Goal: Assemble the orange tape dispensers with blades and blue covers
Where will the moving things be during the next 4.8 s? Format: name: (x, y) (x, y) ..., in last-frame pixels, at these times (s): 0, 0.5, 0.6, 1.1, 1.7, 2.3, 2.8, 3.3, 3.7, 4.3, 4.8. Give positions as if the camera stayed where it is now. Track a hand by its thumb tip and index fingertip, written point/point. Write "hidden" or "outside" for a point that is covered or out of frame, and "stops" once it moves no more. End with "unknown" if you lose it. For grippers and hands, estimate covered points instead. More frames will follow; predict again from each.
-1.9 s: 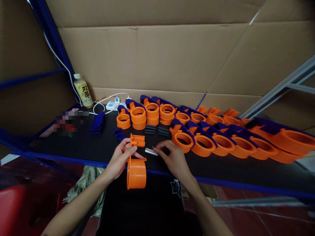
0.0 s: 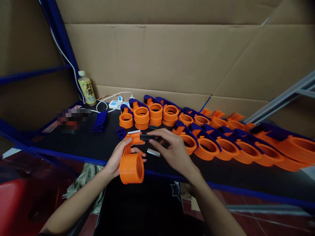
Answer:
orange tape dispenser body: (132, 162) (132, 165) (132, 166) (135, 170) (137, 172) (129, 173) (130, 175) (130, 172) (131, 171) (133, 174) (132, 175)
serrated metal blade: (134, 132) (136, 134) (136, 133) (137, 136) (136, 137) (133, 138) (134, 137) (135, 137) (130, 136) (132, 138) (133, 140)
black plastic blade clip: (147, 137) (151, 133) (149, 137) (137, 140) (136, 141) (133, 142) (137, 144) (135, 141) (133, 140) (132, 142) (133, 144)
small blue side cap: hidden hidden hidden hidden hidden hidden hidden (144, 136) (143, 137) (143, 144) (142, 146)
left hand: (132, 138)/(140, 138) (133, 139)/(142, 143) (134, 139)/(140, 142) (136, 142)/(138, 141) (139, 147)/(141, 145) (128, 136)/(141, 153) (132, 138)/(142, 152) (130, 136)/(138, 142) (132, 137)/(137, 139) (136, 143)/(135, 142) (138, 148)/(136, 144)
right hand: (152, 140)/(148, 134) (155, 136)/(152, 130) (153, 138)/(153, 131) (145, 144)/(140, 139) (146, 145)/(141, 144) (143, 137)/(136, 132) (133, 144)/(130, 141) (142, 132)/(143, 131) (145, 143)/(142, 131) (144, 151)/(139, 140) (145, 152)/(139, 141)

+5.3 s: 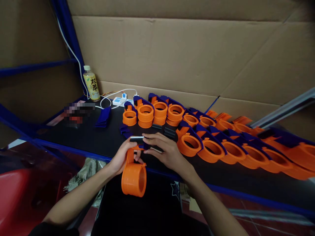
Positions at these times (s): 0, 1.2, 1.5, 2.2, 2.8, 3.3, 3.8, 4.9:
orange tape dispenser body: (134, 172) (128, 172) (125, 169) (123, 165) (128, 162) (140, 171) (146, 171) (147, 170)
small blue side cap: (144, 145) (130, 145) (128, 141) (128, 140) hidden hidden (135, 144) (132, 150)
curved blue cover: (103, 117) (103, 117) (103, 117) (107, 119) (122, 123) (143, 151) (156, 150) (153, 156)
left hand: (139, 142)/(140, 143) (138, 146)/(140, 139) (135, 143)/(138, 138) (131, 136)/(137, 136) (126, 131)/(135, 134) (133, 134)/(142, 136) (134, 136)/(144, 137) (143, 154)/(140, 134)
right hand: (147, 151)/(143, 141) (139, 157)/(136, 126) (121, 115)/(115, 113) (114, 117)/(111, 119) (134, 123)/(133, 100) (149, 158)/(149, 137) (159, 160)/(165, 136) (155, 166)/(152, 154)

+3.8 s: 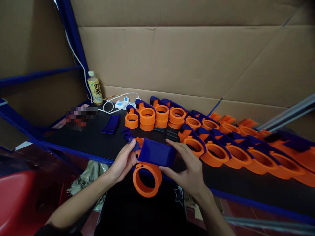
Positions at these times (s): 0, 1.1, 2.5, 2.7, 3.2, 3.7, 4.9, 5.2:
orange tape dispenser body: (146, 174) (147, 172) (156, 172) (209, 132) (199, 117) (196, 118) stops
small blue side cap: (136, 147) (133, 153) (138, 147) (188, 107) hidden hidden hidden hidden
curved blue cover: (157, 153) (154, 159) (155, 152) (211, 116) (200, 107) (198, 108) stops
left hand: (135, 139)/(145, 140) (144, 157)/(141, 137) (145, 149)/(143, 138) (146, 150)/(144, 136) (149, 154)/(151, 146) (150, 155)/(152, 149) (151, 155)/(153, 152) (150, 155)/(154, 152)
right hand: (161, 163)/(167, 139) (156, 169)/(154, 157) (156, 187)/(162, 159) (202, 143)/(212, 119) (196, 117)/(202, 106) (193, 119)/(198, 105) unknown

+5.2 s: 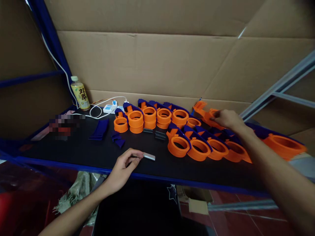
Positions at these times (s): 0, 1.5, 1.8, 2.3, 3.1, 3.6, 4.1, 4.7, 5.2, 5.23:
orange tape dispenser body: hidden (134, 175) (133, 175) (133, 176) (130, 183) (131, 179) (132, 177) (133, 174) stops
serrated metal blade: (149, 156) (147, 154) (146, 153) (153, 151) (139, 148) (138, 145) (137, 143) (135, 141) stops
black plastic blade clip: hidden (147, 132) (147, 132) (147, 132) (147, 132) (147, 132) (146, 132) (150, 134) (137, 144) (136, 145)
left hand: (140, 157)/(143, 154) (131, 146)/(134, 149) (131, 146)/(134, 147) (131, 146)/(134, 149) (136, 151)/(141, 150) (132, 147)/(136, 148) unknown

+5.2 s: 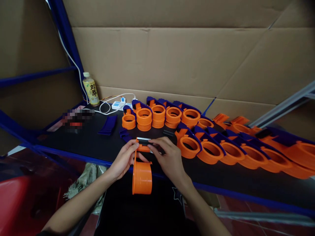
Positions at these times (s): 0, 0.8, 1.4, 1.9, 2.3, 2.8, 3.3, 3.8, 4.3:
orange tape dispenser body: (142, 171) (142, 172) (127, 176) (128, 175) (130, 173) (133, 173) (133, 176) (134, 177) (130, 182)
serrated metal blade: (144, 138) (144, 139) (139, 139) (136, 139) (134, 138) (137, 138) (136, 140) (136, 142) hidden
black plastic blade clip: (144, 142) (143, 143) (136, 143) (135, 143) (135, 142) (137, 142) (136, 144) (136, 145) (134, 148)
small blue side cap: (127, 138) (127, 138) (133, 137) (138, 137) (142, 137) (145, 144) (145, 147) (143, 149) (139, 153)
left hand: (139, 143)/(142, 143) (140, 144)/(142, 144) (130, 139)/(143, 149) (130, 137)/(144, 148) (130, 138)/(139, 147) (135, 141)/(136, 150) (140, 149)/(137, 147) (140, 151)/(139, 147) (145, 155)/(142, 143)
right hand: (151, 145)/(149, 142) (150, 147)/(148, 145) (137, 144)/(128, 138) (141, 143)/(133, 139) (142, 141)/(136, 134) (146, 152)/(143, 136) (144, 154)/(142, 139) (145, 155)/(143, 139) (143, 159)/(142, 149)

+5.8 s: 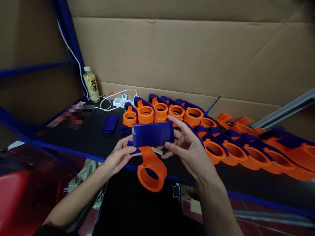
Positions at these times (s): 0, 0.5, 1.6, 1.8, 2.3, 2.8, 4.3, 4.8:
orange tape dispenser body: (151, 167) (153, 160) (151, 161) (148, 166) (145, 172) (151, 178) (224, 124) (224, 124)
serrated metal blade: hidden (126, 141) (125, 143) (125, 146) (136, 164) (134, 151) hidden hidden
small blue side cap: (131, 143) (131, 148) (131, 153) (131, 157) (141, 182) (138, 163) hidden hidden
curved blue cover: (153, 134) (162, 146) (155, 147) (155, 153) (159, 176) (159, 169) (225, 119) (225, 119)
left hand: (137, 147)/(139, 137) (137, 149)/(135, 133) (141, 154)/(133, 132) (142, 161)/(135, 134) (152, 193)/(151, 151) (149, 168)/(144, 141) (140, 141)/(144, 143) (141, 142)/(145, 144)
right hand: (166, 141)/(169, 116) (175, 156)/(173, 134) (167, 157)/(166, 140) (166, 164)/(166, 148) (160, 163)/(159, 162) (161, 169)/(160, 155) (234, 109)/(235, 111) (238, 115)/(240, 115)

